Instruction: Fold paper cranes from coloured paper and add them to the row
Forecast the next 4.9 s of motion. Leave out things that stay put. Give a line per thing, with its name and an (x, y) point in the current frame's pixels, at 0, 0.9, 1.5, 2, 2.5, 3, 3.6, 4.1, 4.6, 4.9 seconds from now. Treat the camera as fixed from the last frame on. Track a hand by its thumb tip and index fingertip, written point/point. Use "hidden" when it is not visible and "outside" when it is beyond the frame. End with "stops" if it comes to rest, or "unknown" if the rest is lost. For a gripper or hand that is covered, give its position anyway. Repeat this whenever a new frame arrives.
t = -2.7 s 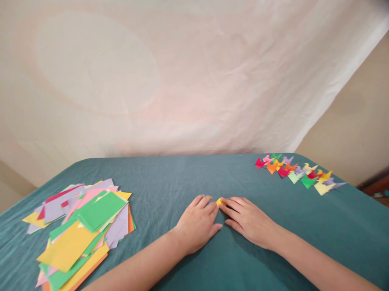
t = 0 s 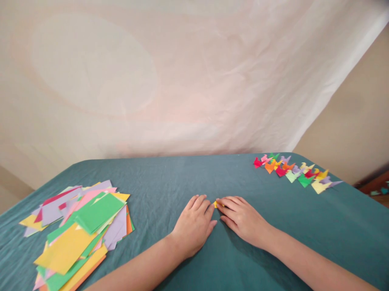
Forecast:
left hand: (218, 222)/(217, 207) (219, 223)/(218, 208) (218, 222)/(216, 210) (205, 210)/(213, 205) (208, 211)/(215, 208) (207, 208)/(213, 204) (208, 202)/(211, 216) (211, 210)/(210, 216) (212, 210)/(210, 214) (210, 206)/(207, 213)
right hand: (223, 217)/(215, 209) (226, 213)/(219, 204) (223, 216)/(218, 204) (224, 216)/(218, 204) (223, 205)/(222, 200) (218, 203)/(222, 204) (216, 201)/(216, 201) (215, 200)/(214, 199) (212, 206)/(213, 211) (213, 203)/(214, 208)

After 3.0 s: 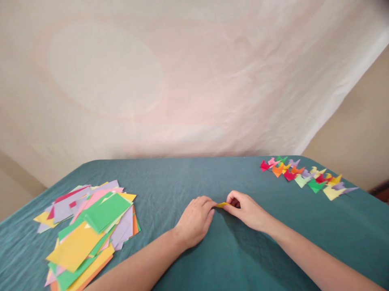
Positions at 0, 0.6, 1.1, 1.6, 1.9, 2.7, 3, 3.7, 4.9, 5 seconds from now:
small folded yellow paper: (221, 205) (221, 207) (220, 206) (219, 208) (216, 207) (216, 213) stops
left hand: (213, 211)/(220, 207) (214, 205)/(217, 219) (217, 214)/(216, 219) (218, 214)/(216, 218) (216, 210)/(213, 216) (214, 206)/(215, 210) stops
right hand: (225, 207)/(228, 207) (223, 204)/(222, 205) (221, 204)/(220, 203) (219, 209)/(219, 214) stops

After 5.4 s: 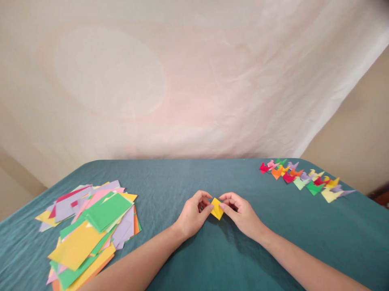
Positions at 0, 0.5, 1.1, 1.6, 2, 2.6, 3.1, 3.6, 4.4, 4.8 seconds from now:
left hand: (212, 206)/(213, 201) (211, 208)/(215, 209) (212, 216)/(221, 216) (216, 218)/(221, 216) (215, 218)/(222, 216) (215, 219)/(221, 216) (215, 218)/(222, 214) (214, 218)/(221, 213) (216, 217)/(219, 212) (214, 213)/(214, 214)
right hand: (222, 205)/(220, 202) (223, 207)/(220, 207) (223, 216)/(219, 211) (225, 215)/(220, 209) (226, 212)/(225, 210) (227, 213)/(225, 210) (226, 213)/(223, 210) (224, 215)/(220, 218) (226, 212)/(221, 214) (225, 213)/(222, 214)

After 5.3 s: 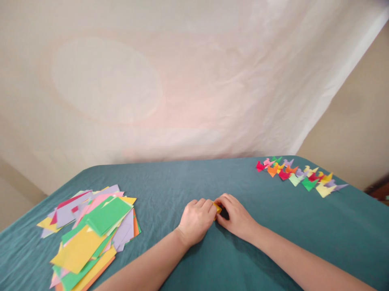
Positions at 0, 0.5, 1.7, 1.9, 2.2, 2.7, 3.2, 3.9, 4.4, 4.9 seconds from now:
right hand: (220, 214)/(216, 208) (219, 213)/(216, 208) (227, 207)/(219, 204) (224, 207)/(219, 207) (222, 206)/(219, 207) (222, 206)/(218, 208) (222, 207)/(219, 208) (221, 206)/(215, 207) stops

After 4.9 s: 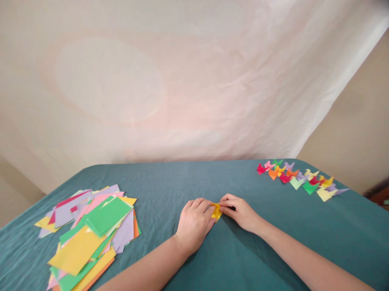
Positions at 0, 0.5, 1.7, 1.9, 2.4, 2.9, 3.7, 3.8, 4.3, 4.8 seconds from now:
left hand: (216, 218)/(218, 211) (216, 219)/(217, 210) (213, 216)/(211, 209) (217, 212)/(214, 199) (217, 210)/(218, 207) (213, 210)/(216, 210) (213, 212)/(216, 211) (212, 212)/(216, 211) stops

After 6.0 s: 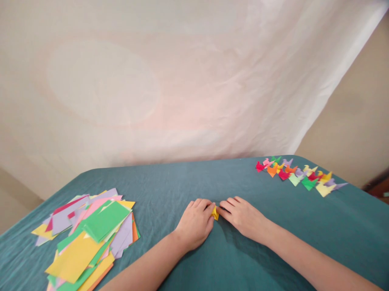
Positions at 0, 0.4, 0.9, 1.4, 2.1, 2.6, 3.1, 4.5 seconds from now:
left hand: (213, 217)/(219, 208) (215, 218)/(219, 208) (220, 220)/(217, 209) (219, 221)/(217, 210) (217, 220)/(220, 211) (217, 218)/(219, 213) (216, 216)/(215, 218) (213, 220)/(215, 220)
right hand: (226, 215)/(219, 212) (225, 215)/(218, 212) (218, 208)/(217, 209) (217, 208)/(220, 210) (220, 211)/(222, 214) (218, 212)/(220, 214) (217, 213)/(222, 217) (223, 213)/(219, 214)

